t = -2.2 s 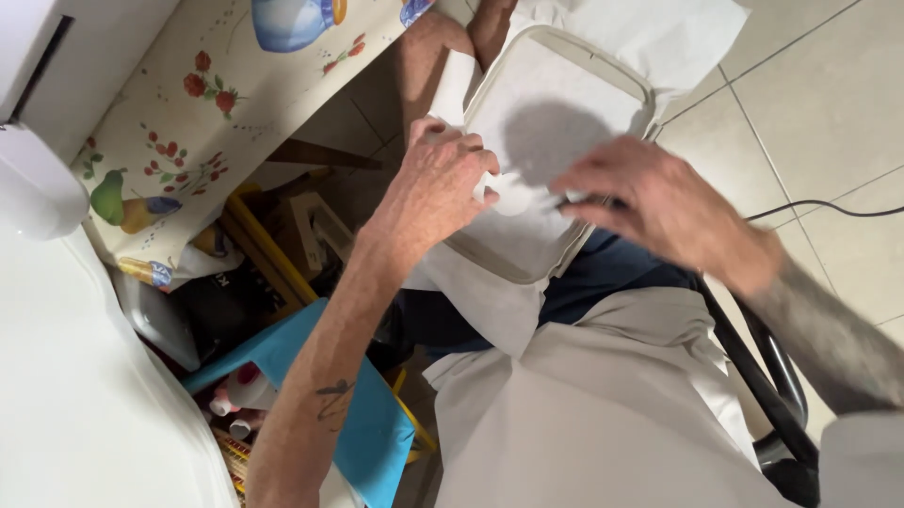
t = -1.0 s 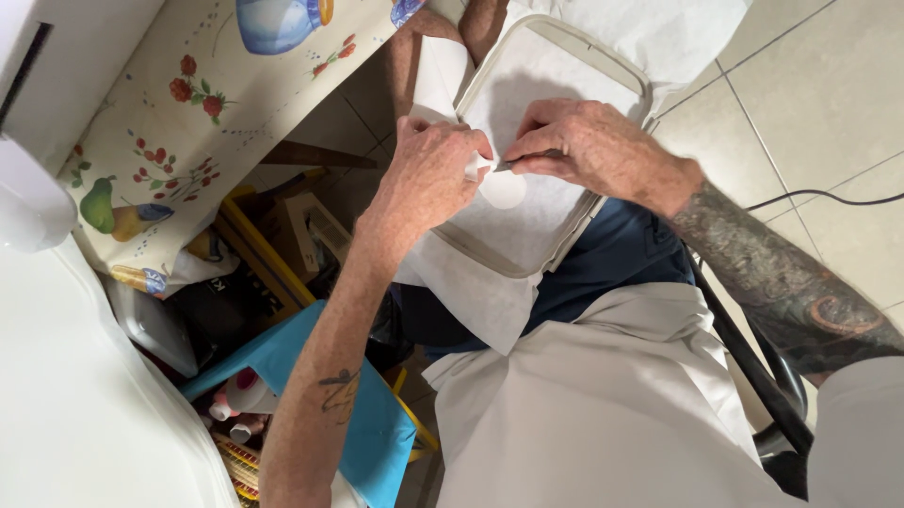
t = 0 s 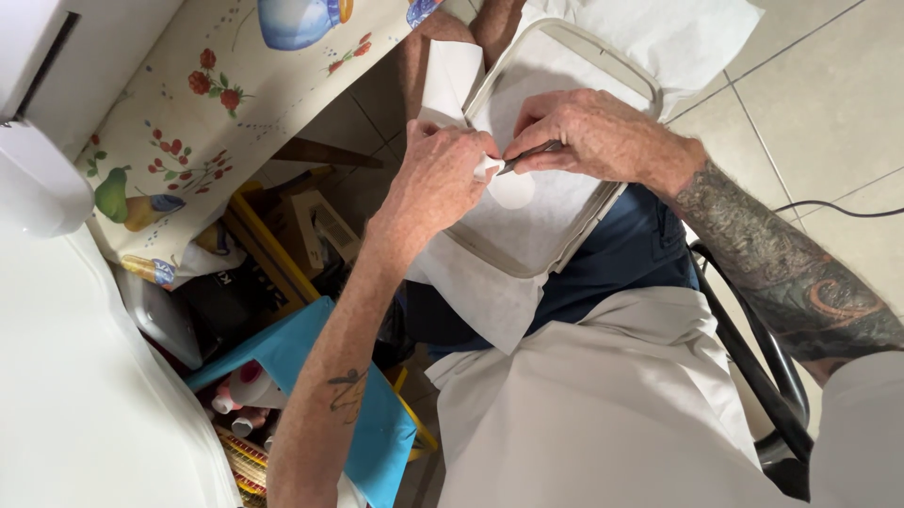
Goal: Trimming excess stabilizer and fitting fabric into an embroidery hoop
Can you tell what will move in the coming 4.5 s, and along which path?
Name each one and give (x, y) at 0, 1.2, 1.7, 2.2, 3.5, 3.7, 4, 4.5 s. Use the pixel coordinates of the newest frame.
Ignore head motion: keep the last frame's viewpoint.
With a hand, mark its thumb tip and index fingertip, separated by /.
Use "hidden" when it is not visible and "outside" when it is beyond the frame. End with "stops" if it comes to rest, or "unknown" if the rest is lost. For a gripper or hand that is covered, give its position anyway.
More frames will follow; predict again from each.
embroidery hoop with white stabilizer: (548, 147) (561, 161) stops
metal thread snips: (531, 154) (570, 139) (558, 132) (556, 135) (552, 129) stops
white fabric piece: (451, 90) (451, 60) stops
left hand: (490, 171)/(493, 159) (511, 146)/(513, 142) (507, 141)/(516, 136) (520, 134)/(519, 133) (509, 148)/(507, 139) (507, 139)/(504, 135) stops
right hand: (520, 178)/(502, 163) (562, 163)/(552, 135) (537, 149)/(528, 133) (535, 149)/(527, 130) (533, 151)/(522, 133) (533, 151)/(523, 134) (538, 154)/(527, 135) (531, 150)/(517, 136)

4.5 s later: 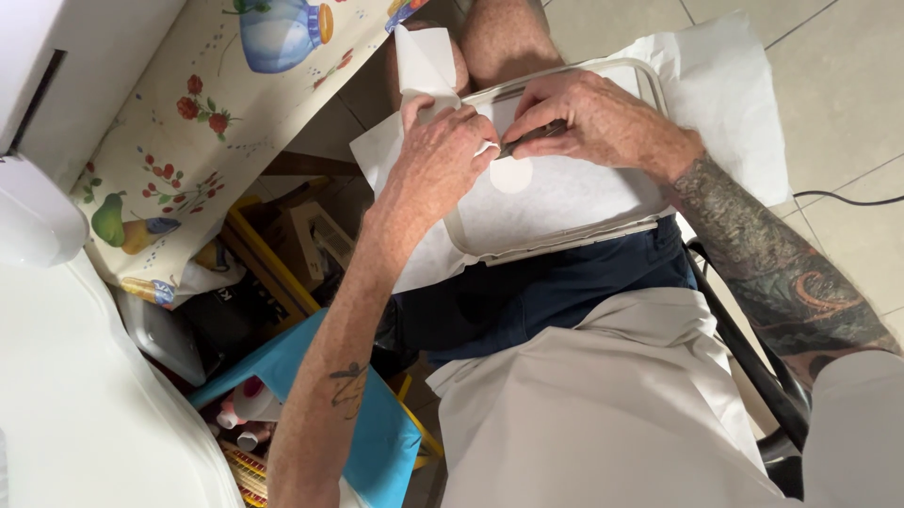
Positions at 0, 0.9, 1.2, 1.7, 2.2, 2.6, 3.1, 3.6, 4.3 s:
metal thread snips: (534, 137) (530, 137) (529, 141) (587, 95) (400, 98) (438, 65) (426, 164) (286, 239) (166, 278)
white fabric piece: (427, 71) (426, 70) (427, 70) (407, 80) (365, 239) (394, 214) (357, 227) (87, 434) (182, 397)
left hand: (494, 148)/(490, 148) (495, 148)/(490, 148) (495, 149)/(490, 150) (468, 149)/(467, 130) (183, 85)/(234, 8) (356, 256)/(330, 143) (316, 240)/(258, 131) (90, 425)/outside (161, 407)/(119, 340)
right hand: (516, 158)/(501, 145) (513, 164)/(498, 149) (513, 164)/(497, 152) (556, 112)/(549, 95) (328, 173)/(331, 102) (355, 136)/(370, 93) (349, 223)/(344, 195) (263, 248)/(293, 274) (141, 323)/(185, 322)

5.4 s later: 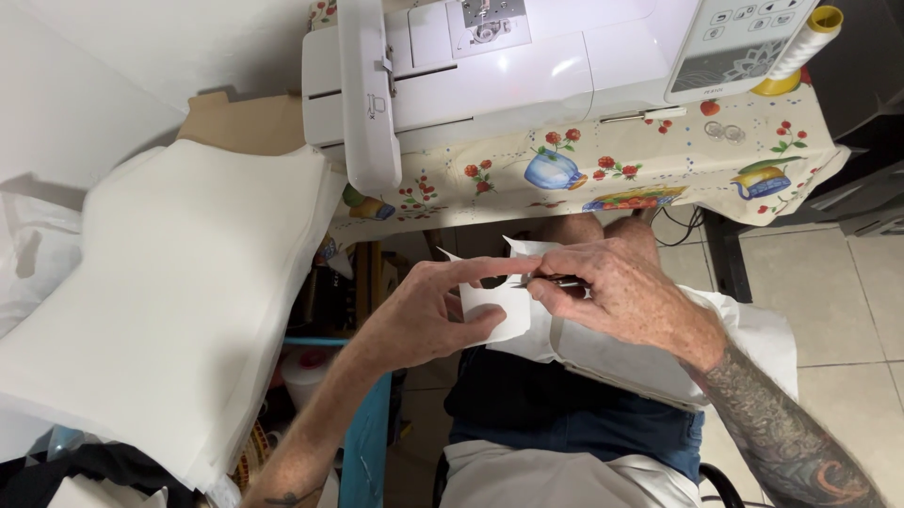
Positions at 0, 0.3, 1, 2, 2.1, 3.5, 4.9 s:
metal thread snips: (554, 284) (566, 281) (569, 287) (555, 179) (542, 155) (577, 251) (621, 219)
white fabric piece: (494, 308) (500, 307) (516, 309) (493, 271) (481, 269) (537, 264) (581, 277)
left hand: (495, 316)/(534, 268) (506, 320)/(535, 260) (518, 323)/(543, 262) (501, 262)/(508, 179) (481, 261)/(483, 181) (521, 277)/(536, 203) (540, 298)/(572, 251)
right hand: (537, 283)/(546, 290) (544, 282)/(569, 298) (537, 292)/(547, 301) (493, 203)/(510, 173) (493, 186)/(502, 165) (536, 265)/(547, 266) (582, 251)/(574, 245)

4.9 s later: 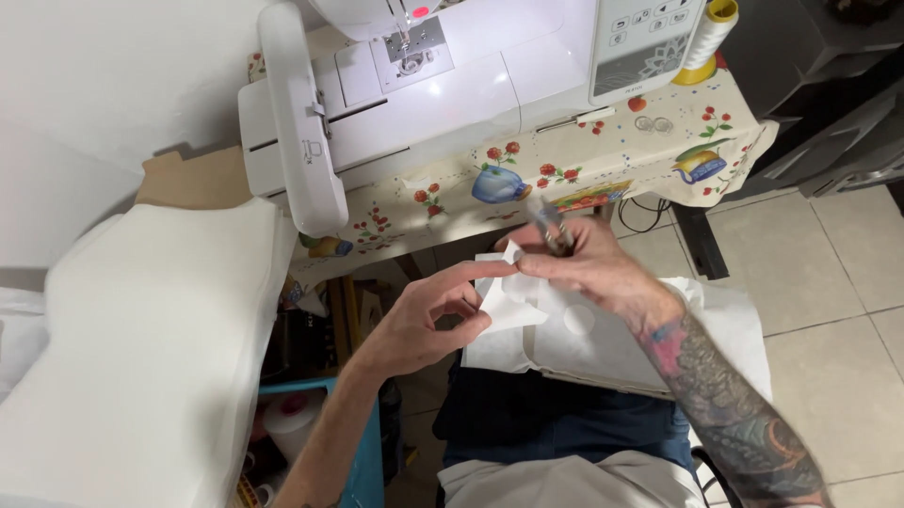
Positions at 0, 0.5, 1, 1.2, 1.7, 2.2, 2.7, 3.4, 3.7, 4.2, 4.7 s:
metal thread snips: (552, 230) (553, 269) (546, 283) (548, 282) (481, 219) (491, 232) (302, 293) (682, 282) (617, 273) (620, 272) (630, 273)
white fabric piece: (508, 296) (517, 287) (520, 292) (518, 291) (429, 304) (394, 293) (122, 481) (129, 386) hidden hidden hidden
white fabric scrap with curved cutout: hidden hidden hidden hidden (444, 241) (411, 195) stops
left hand: (485, 319)/(508, 268) (496, 312)/(514, 251) (501, 308)/(525, 250) (498, 308)/(520, 246) (415, 303)/(422, 242) (391, 289)/(386, 238) (182, 428)/(188, 398) (292, 399)/(290, 393) (582, 401)/(587, 403) (582, 377)/(590, 375) (578, 373)/(586, 369)
right hand: (520, 266)/(514, 260) (564, 267)/(549, 284) (520, 280)/(551, 299) (529, 280)/(554, 301) (447, 241)/(458, 245) (459, 247)/(461, 242) (254, 332)/(252, 314) (653, 293)/(651, 284) (603, 281)/(600, 269) (602, 279)/(601, 276) (614, 281)/(612, 277)

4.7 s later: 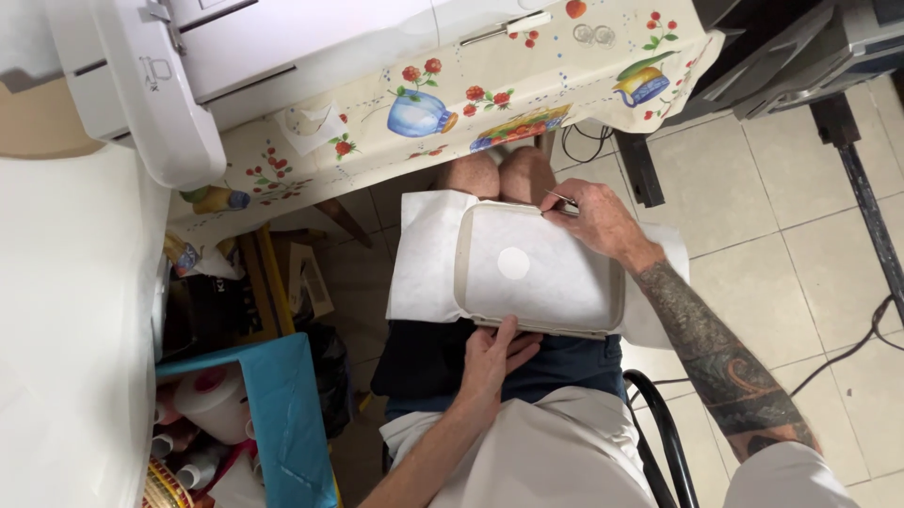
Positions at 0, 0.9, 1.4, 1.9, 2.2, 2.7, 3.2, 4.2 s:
embroidery hoop with white stabilizer: (538, 270) (513, 255) (506, 239) (507, 260) stops
metal thread snips: (565, 206) hidden hidden hidden hidden (554, 314) (554, 327) (548, 319)
left hand: (512, 316)/(521, 309) (469, 335)/(428, 364) (473, 326)/(472, 333) (495, 318)/(493, 326) (492, 323)/(487, 320) (462, 308)/(460, 315) (465, 313)/(461, 312) (525, 314)/(520, 315)
right hand: (549, 216)/(547, 211) (689, 241)/(684, 241) (666, 240)/(661, 243) (643, 228)/(640, 235) (644, 223)/(642, 232) (550, 321)/(536, 313) (558, 329)/(549, 326) (559, 329)/(557, 317)

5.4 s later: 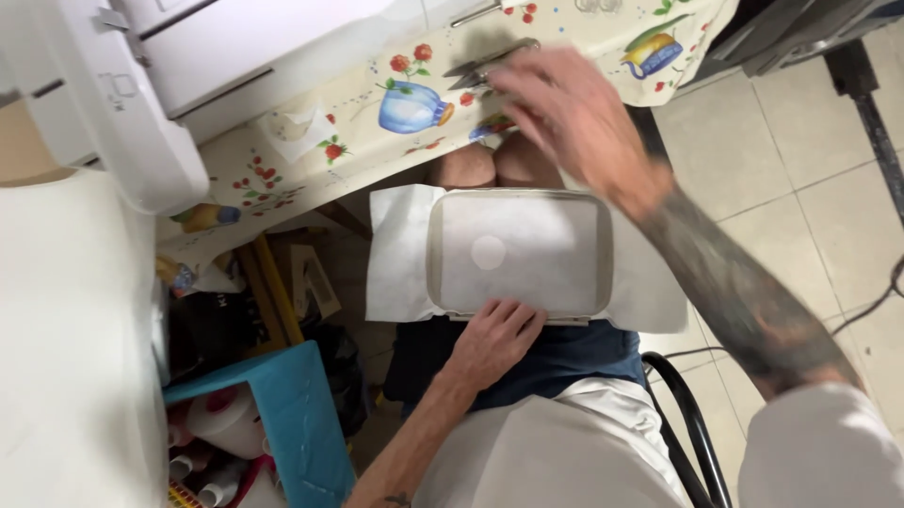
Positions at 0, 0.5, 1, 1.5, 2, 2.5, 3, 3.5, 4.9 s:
embroidery hoop with white stabilizer: (520, 254) (525, 263) (525, 261) (522, 260) (529, 231) (520, 213) stops
left hand: (531, 321)/(539, 316) (518, 340)/(526, 327) (528, 321)/(528, 325) (547, 327)/(537, 329) (566, 292)/(556, 300) (559, 258)/(553, 272) (568, 264)/(557, 268) (561, 267)/(554, 272) (534, 238)/(526, 221)
right hand: (507, 125)/(493, 90) (558, 342)/(551, 333) (566, 334)/(556, 329) (572, 331)/(578, 330) (584, 288)/(592, 288) (580, 261)/(589, 261) (578, 260)/(590, 260) (579, 269)/(581, 270) (566, 183)/(556, 167)

